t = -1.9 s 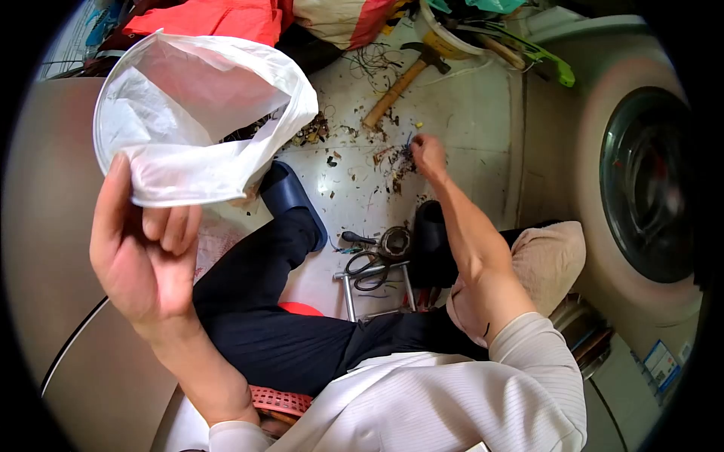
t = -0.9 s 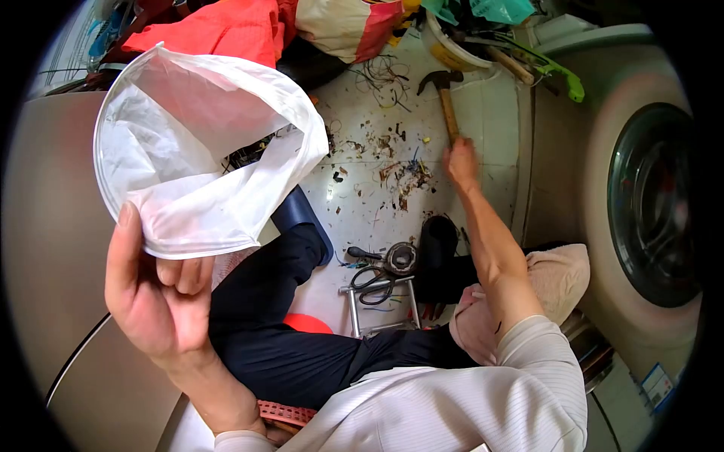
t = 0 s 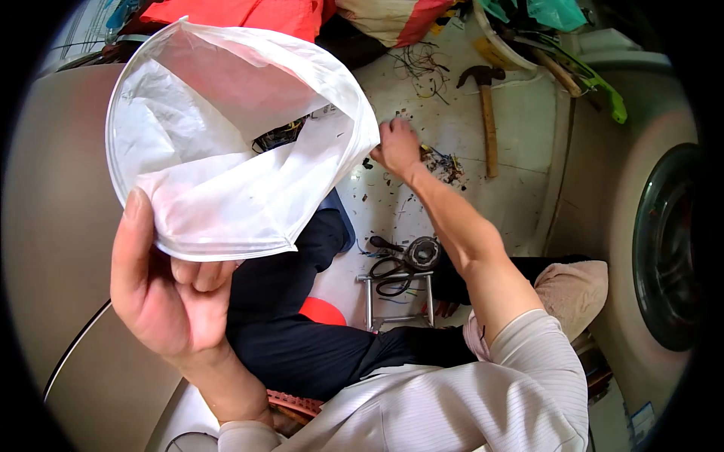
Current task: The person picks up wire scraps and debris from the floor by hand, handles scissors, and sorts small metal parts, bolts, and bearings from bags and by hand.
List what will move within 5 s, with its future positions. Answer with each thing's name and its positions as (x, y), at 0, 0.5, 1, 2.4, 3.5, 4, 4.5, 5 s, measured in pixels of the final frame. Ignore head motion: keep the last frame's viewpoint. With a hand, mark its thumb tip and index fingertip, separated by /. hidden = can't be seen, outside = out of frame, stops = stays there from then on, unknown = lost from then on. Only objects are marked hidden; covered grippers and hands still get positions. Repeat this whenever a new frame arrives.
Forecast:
white plastic bag: (238, 141) (234, 153) (221, 158) (248, 155) (213, 182) (213, 203) (236, 189) (246, 186)
clump of wire scraps and debris: (443, 165) (432, 159) (433, 172) (446, 179) (439, 182) (439, 189) (453, 183) (443, 186)
left hand: (130, 189)/(167, 209) (132, 201)/(171, 221) (126, 205)/(156, 222) (135, 211)/(178, 241) (170, 276)/(184, 258) (181, 305)/(187, 292) (171, 293)/(187, 259) (178, 286)/(198, 242)
right hand: (376, 144)/(384, 130) (429, 169)/(427, 158) (413, 177)/(413, 169) (443, 170)/(445, 156) (448, 167)/(448, 164) (448, 170)/(449, 164) (437, 172)/(468, 159) (435, 184)/(437, 165)

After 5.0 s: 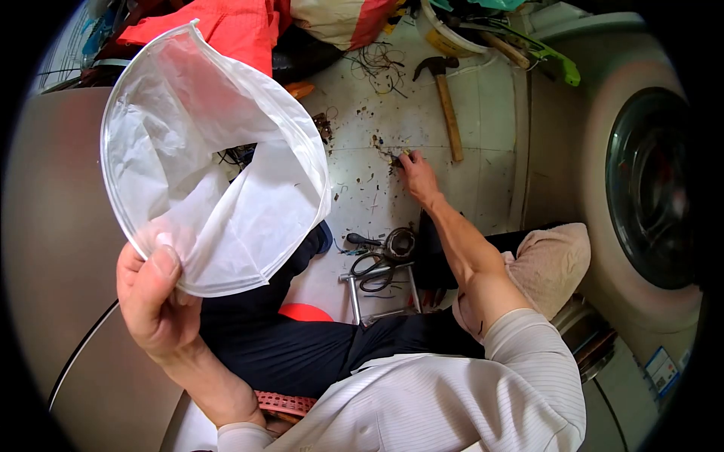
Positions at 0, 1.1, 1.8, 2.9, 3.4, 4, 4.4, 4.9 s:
white plastic bag: (215, 162) (170, 224) (194, 168) (191, 187) (217, 228) (224, 259) (223, 242) (228, 205)
clump of wire scraps and debris: (400, 162) (194, 159) hidden hidden hidden hidden hidden hidden
small pinch of wire scraps: hidden (366, 270) (401, 160) (409, 129) hidden hidden hidden hidden
left hand: (156, 253)/(174, 217) (131, 245)/(148, 269) (129, 219)/(155, 235) (135, 216)/(151, 236) (130, 215)/(155, 204) (134, 222)/(155, 261) (118, 270)/(140, 229) (109, 237)/(124, 192)
right hand: (402, 174)/(401, 155) (209, 158)/(193, 121) (398, 166)/(419, 152) (407, 127)/(407, 125) (204, 142)/(194, 122) (367, 251)/(368, 249) (354, 249)/(349, 244) (373, 250)/(374, 249)

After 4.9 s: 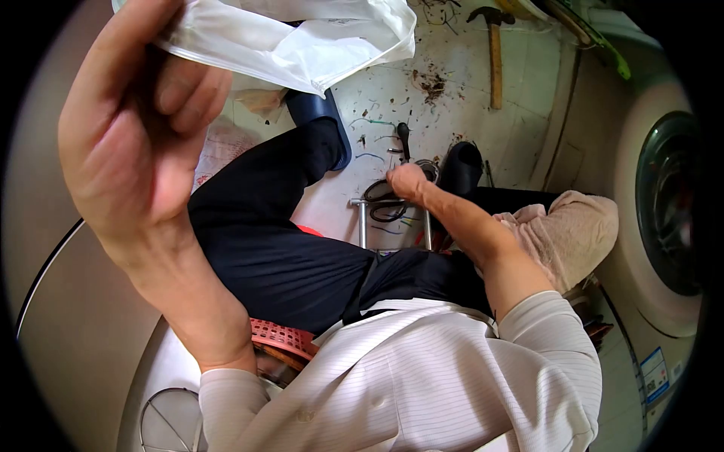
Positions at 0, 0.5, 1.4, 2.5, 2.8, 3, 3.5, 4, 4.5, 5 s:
white plastic bag: (288, 40) (275, 31) (294, 27) outside outside outside outside outside (277, 57) (303, 37)
small dark scrap with thin wire: hidden hidden (408, 144) (397, 112) (393, 143) (405, 131) (427, 112) outside hidden hidden
left hand: (103, 55)/(147, 7) (100, 61)/outside (121, 34)/outside outside/(132, 37) outside/(126, 43) outside/(130, 34) outside/(142, 15) outside outside/(151, 25) outside
right hand: (394, 178)/(394, 178) (397, 150)/(398, 146) (404, 144)/(414, 144) (385, 123)/(383, 102) (385, 158)/(384, 135) (417, 135)/(407, 99) (458, 99)/(430, 90) outside (412, 173)/(414, 165) (415, 174)/(413, 168)

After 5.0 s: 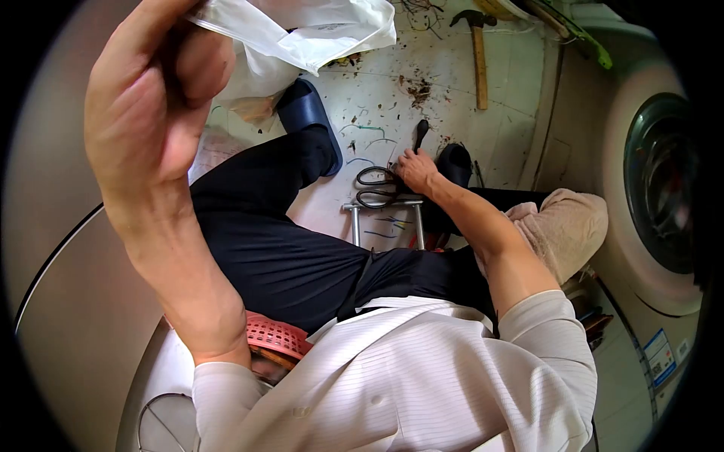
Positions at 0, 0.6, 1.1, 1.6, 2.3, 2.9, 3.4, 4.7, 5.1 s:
white plastic bag: (285, 40) (280, 65) outside outside outside outside outside outside outside
black scissors: (396, 188) (389, 153) (392, 140) stops
round metal part with black handle: (409, 174) (436, 132) (541, 99) (519, 136) stops
small metal rotor with shaft: hidden hidden hidden (492, 194) (481, 195) (514, 159) stops
thin dark green wire scrap: hidden hidden hidden hidden (470, 165) (470, 165) (470, 165) (439, 132) (451, 144)
left hand: outside/(200, 3) outside/(196, 6) outside (164, 5)/outside outside outside outside outside outside
right hand: (405, 177)/(403, 172) (437, 130)/(436, 116) (547, 103)/(542, 88) (523, 137)/(527, 134) (480, 201)/(488, 193) (505, 204)/(515, 199) (512, 199)/(518, 199) (462, 138)/(466, 141) (456, 144)/(458, 135)

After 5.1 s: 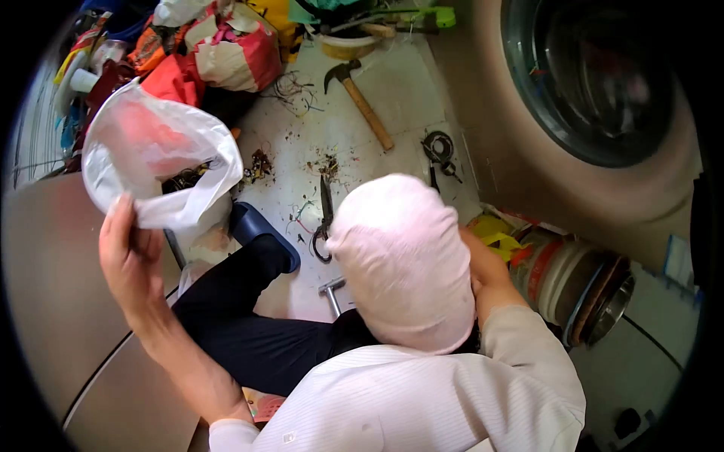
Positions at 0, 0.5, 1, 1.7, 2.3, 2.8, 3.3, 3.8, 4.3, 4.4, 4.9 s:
white plastic bag: (164, 158) (163, 206) (157, 161) (167, 188) (178, 234) (177, 214) (170, 215) (179, 216) (175, 233) (178, 223) (188, 230)
black scissors: (327, 220) (327, 220) (327, 220) (326, 220) (337, 210) (351, 214) (403, 142) stops
thin dark green wire scrap: (361, 201) (358, 225) (369, 187) (337, 170) stops
left hand: (122, 195)/(127, 212) (119, 164)/(123, 190) (119, 161)/(123, 184) (103, 208)/(115, 183) (96, 251)/(106, 219) (106, 199)/(118, 233) (105, 244)/(114, 237) (107, 200)/(120, 220) (87, 275)/(102, 253) (89, 271)/(106, 238) (107, 262)/(117, 228)
right hand: (383, 192)/(384, 182) (433, 148)/(422, 116) (385, 200)/(396, 178) (317, 215)/(334, 208) (326, 202)/(337, 196) (339, 203)/(349, 198) (391, 134)/(406, 130) (376, 179)/(374, 174) (381, 315)/(381, 316) (379, 311)/(376, 311) (368, 294)/(365, 286)

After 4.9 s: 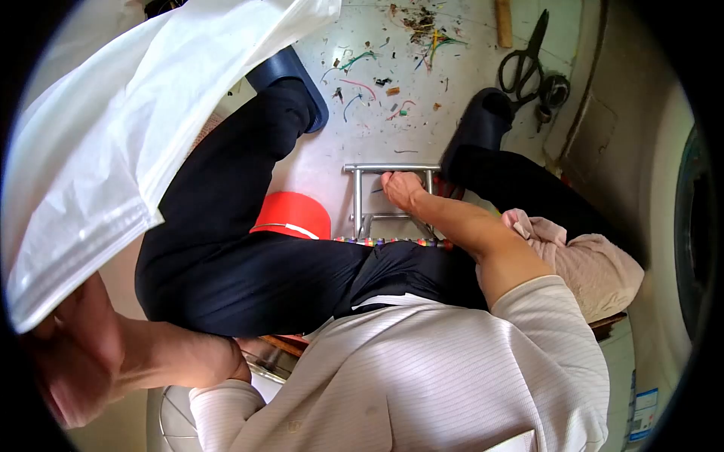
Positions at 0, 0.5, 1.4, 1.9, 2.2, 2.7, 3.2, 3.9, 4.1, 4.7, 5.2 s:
white plastic bag: (136, 119) (152, 111) (128, 106) (123, 89) (90, 98) (100, 105) (86, 95) (89, 85) (56, 116) hidden (43, 227)
bunch of blue and colored wire offcuts: (389, 182) (381, 181) (374, 104) (374, 104) (374, 104) (355, 90) (364, 90) stops
right hand: (392, 188)/(392, 176) (384, 188)/(387, 183) (398, 195)/(402, 196) (391, 181)/(395, 179) (396, 140)/(393, 133) (375, 93)/(368, 84) (414, 127)/(424, 124) (457, 76)/(462, 76) (438, 85)/(447, 86) (453, 74)/(454, 68) (429, 51)/(428, 48)

